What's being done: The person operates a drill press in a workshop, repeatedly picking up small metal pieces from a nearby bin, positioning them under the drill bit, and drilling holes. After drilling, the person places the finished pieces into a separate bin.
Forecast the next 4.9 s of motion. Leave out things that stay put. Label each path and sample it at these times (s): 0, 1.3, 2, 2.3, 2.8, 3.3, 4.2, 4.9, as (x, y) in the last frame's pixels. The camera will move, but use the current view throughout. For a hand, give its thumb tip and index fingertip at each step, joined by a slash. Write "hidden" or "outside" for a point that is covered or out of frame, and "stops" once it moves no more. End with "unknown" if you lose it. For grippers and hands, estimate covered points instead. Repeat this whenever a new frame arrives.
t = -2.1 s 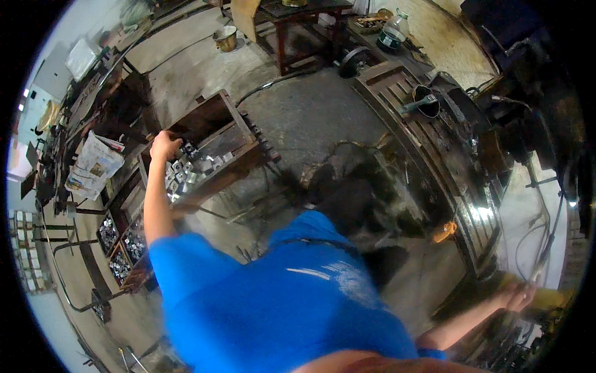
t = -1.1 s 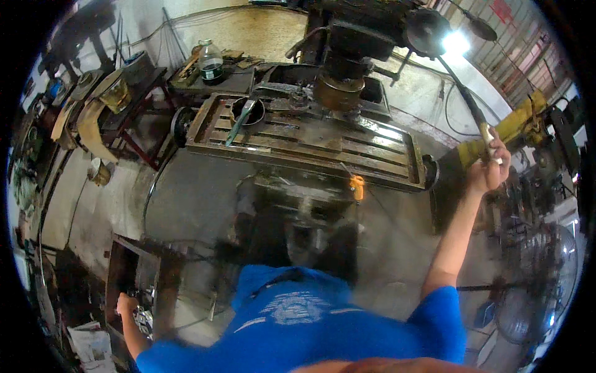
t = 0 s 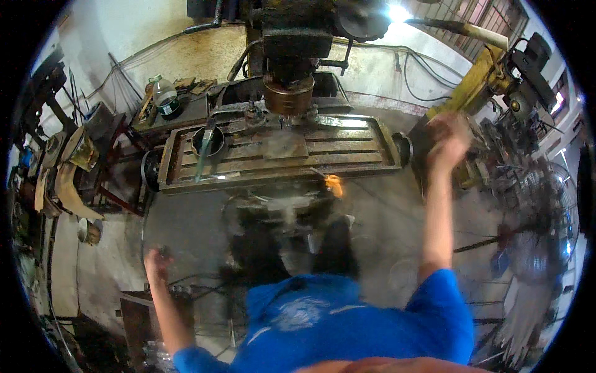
drill press feed lever with white pipe grip: (461, 28) (461, 28) (461, 28) (461, 28) (461, 28) (461, 28) (444, 70) (433, 74)
orange air blow gun: (332, 184) (311, 164) (348, 167) (333, 182) stops
small metal block: (164, 254) (198, 233) (279, 138) (278, 140) (290, 130) (276, 125) (285, 125) (283, 125)
left hand: (153, 249)/(158, 249) (194, 225)/(197, 224) (282, 146)/(275, 137) (277, 147)/(276, 136) (290, 137)/(289, 126) (278, 130)/(271, 117) (287, 131)/(281, 123) (287, 131)/(279, 126)
right hand: (437, 123)/(436, 116) (322, 178)/(328, 174) (350, 185)/(345, 179) (340, 191)/(341, 187) (393, 191)/(389, 184) (435, 102)/(436, 90) (485, 110)/(476, 93) (471, 123)/(465, 109)

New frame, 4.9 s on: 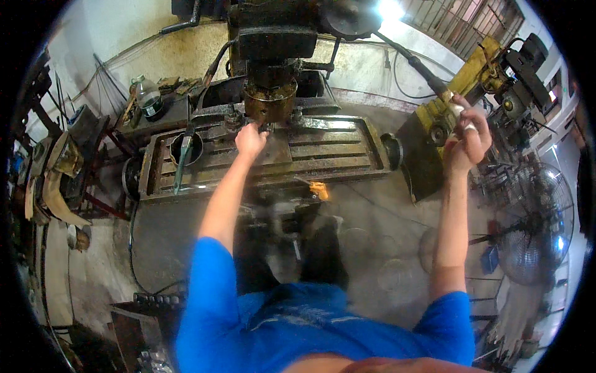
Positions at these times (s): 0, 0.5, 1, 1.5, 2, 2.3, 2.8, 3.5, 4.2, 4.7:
drill press feed lever with white pipe grip: (426, 75) (426, 81) (424, 77) (431, 79) (426, 84) (421, 88) (413, 89) (420, 90) (447, 84) (446, 56)
green-handled brush: (183, 160) (183, 160) (186, 151) (194, 155) (249, 134) (248, 138) (195, 153) (181, 161) stops
left hand: (267, 134)/(259, 129) (269, 135)/(260, 128) (195, 160)/(184, 142) (192, 165)/(190, 159) (244, 141)/(241, 138) (240, 146)/(239, 144) (189, 164)/(186, 158) (144, 228)/(130, 217) (164, 346)/(156, 345) (165, 356)/(157, 350)
right hand: (467, 130)/(462, 115) (462, 135)/(460, 119) (458, 135)/(459, 117) (461, 134)/(462, 114) (455, 138)/(456, 121) (450, 143)/(449, 128) (438, 149)/(437, 135) (445, 132)/(446, 124) (469, 116)/(473, 97) (488, 90)/(490, 72)

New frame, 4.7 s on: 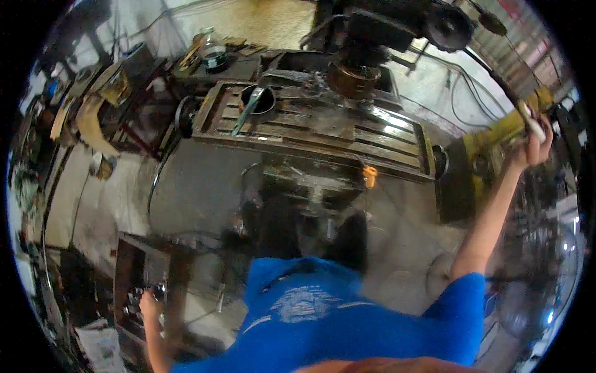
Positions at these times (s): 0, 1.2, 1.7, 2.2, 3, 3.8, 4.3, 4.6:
drill press feed lever with white pipe grip: (510, 91) (529, 68) (529, 68) (529, 68) (529, 68) (529, 68) (499, 101) (491, 105)
orange air blow gun: (370, 175) (392, 165) (355, 130) (350, 192) (368, 167) (370, 176) stops
small metal block: (156, 293) (237, 191) (213, 201) (252, 193) (328, 116) (328, 103) stops
left hand: (160, 298)/(153, 290) (229, 185)/(230, 177) (217, 204)/(214, 195) (252, 187)/(248, 190) (324, 123)/(326, 111) (334, 111)/(329, 99) (334, 112)/(325, 106) (334, 111)/(325, 105)
right hand: (537, 131)/(541, 117) (383, 187)/(380, 175) (362, 146)/(365, 146) (364, 210)/(365, 208) (369, 178)/(367, 173) (541, 117)/(544, 96) (521, 160)/(523, 139) (508, 165)/(510, 150)

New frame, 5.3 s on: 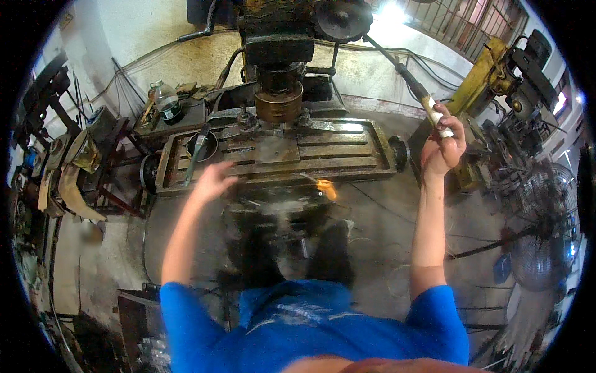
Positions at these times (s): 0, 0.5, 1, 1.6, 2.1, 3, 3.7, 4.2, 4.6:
drill press feed lever with white pipe grip: (413, 84) (405, 87) (405, 102) (435, 97) (471, 90) (439, 28) stops
orange air blow gun: (326, 188) (326, 188) (326, 188) (326, 188) (326, 188) (326, 188) (333, 180) (298, 145) (310, 209)
small metal block: hidden hidden hidden hidden hidden (122, 302) (173, 239) (177, 248) (219, 213)
left hand: (236, 179)/(235, 165) (137, 270)/(134, 261) (135, 317)/(132, 314) (167, 319)/(163, 318) (159, 257)/(154, 250) (116, 303)/(122, 294) (167, 237)/(171, 232) (169, 246)/(174, 246) (212, 211)/(216, 212)
right hand: (442, 141)/(443, 123) (436, 146)/(435, 133) (433, 134)/(433, 126) (461, 126)/(468, 102) (449, 106)/(456, 86) (384, 170)/(380, 164) (338, 201)/(329, 188) (308, 160)/(315, 157) (330, 224)/(333, 221)

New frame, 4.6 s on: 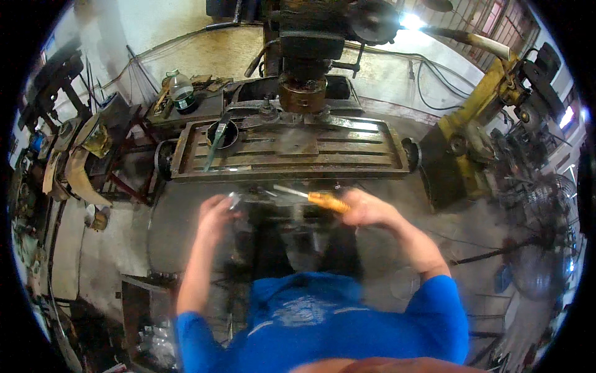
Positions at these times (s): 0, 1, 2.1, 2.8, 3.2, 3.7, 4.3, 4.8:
drill press feed lever with white pipe grip: (466, 37) (466, 37) (431, 59) (433, 71) (433, 79) (451, 87) (462, 104) (461, 109)
orange air blow gun: (326, 200) (340, 182) stops
green-handled brush: (215, 145) (215, 145) (215, 145) (215, 145) (215, 145) (213, 136) (267, 129) (270, 126)
small metal block: (235, 200) (296, 126) (290, 125) (292, 123) hidden hidden hidden hidden
left hand: (228, 199)/(231, 199) (295, 134)/(293, 127) (293, 130)/(285, 125) (294, 129)/(286, 125) (250, 135)/(251, 123) (214, 160)/(207, 141) (259, 136)/(260, 135) (270, 133)/(268, 130)
right hand: (345, 215)/(347, 213) (371, 201)/(367, 193) (479, 112)/(475, 94) (471, 120)/(469, 103) (461, 131)/(463, 111) (463, 128)/(464, 108) (463, 123)/(459, 114) (462, 127)/(459, 117)

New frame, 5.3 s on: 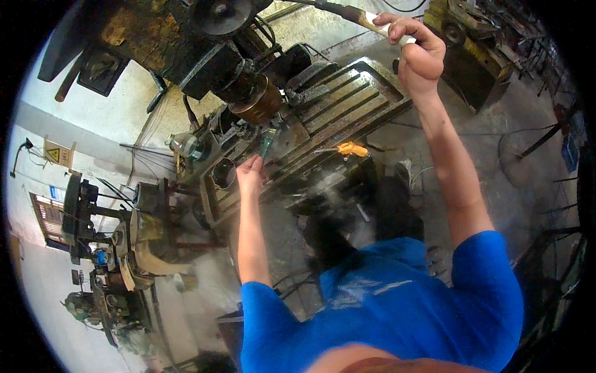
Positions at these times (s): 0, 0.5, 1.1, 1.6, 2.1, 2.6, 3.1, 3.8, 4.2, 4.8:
drill press feed lever with white pipe grip: (354, 15) (352, 24) (349, 14) outside outside outside outside stops
orange air blow gun: (350, 149) (350, 149) (350, 149) (350, 149) (350, 149) (350, 149) (350, 149) (339, 153) (323, 239) (319, 247)
green-handled brush: (267, 144) (268, 148) (268, 152) (270, 149) (279, 138) (273, 138) (220, 174) hidden hidden hidden
left hand: (261, 157)/(262, 154) (260, 166)/(260, 161) (262, 169)/(257, 161) (263, 172)/(257, 164) (275, 157)/(268, 148) (269, 153)/(262, 145) (221, 190)/(213, 183) (217, 216)/(215, 215) (274, 226)/(276, 225) (290, 225)/(293, 225)
right hand: (411, 54)/(394, 37) (408, 65)/(394, 55) (412, 53)/(392, 37) (413, 41)/(388, 3) outside unknown

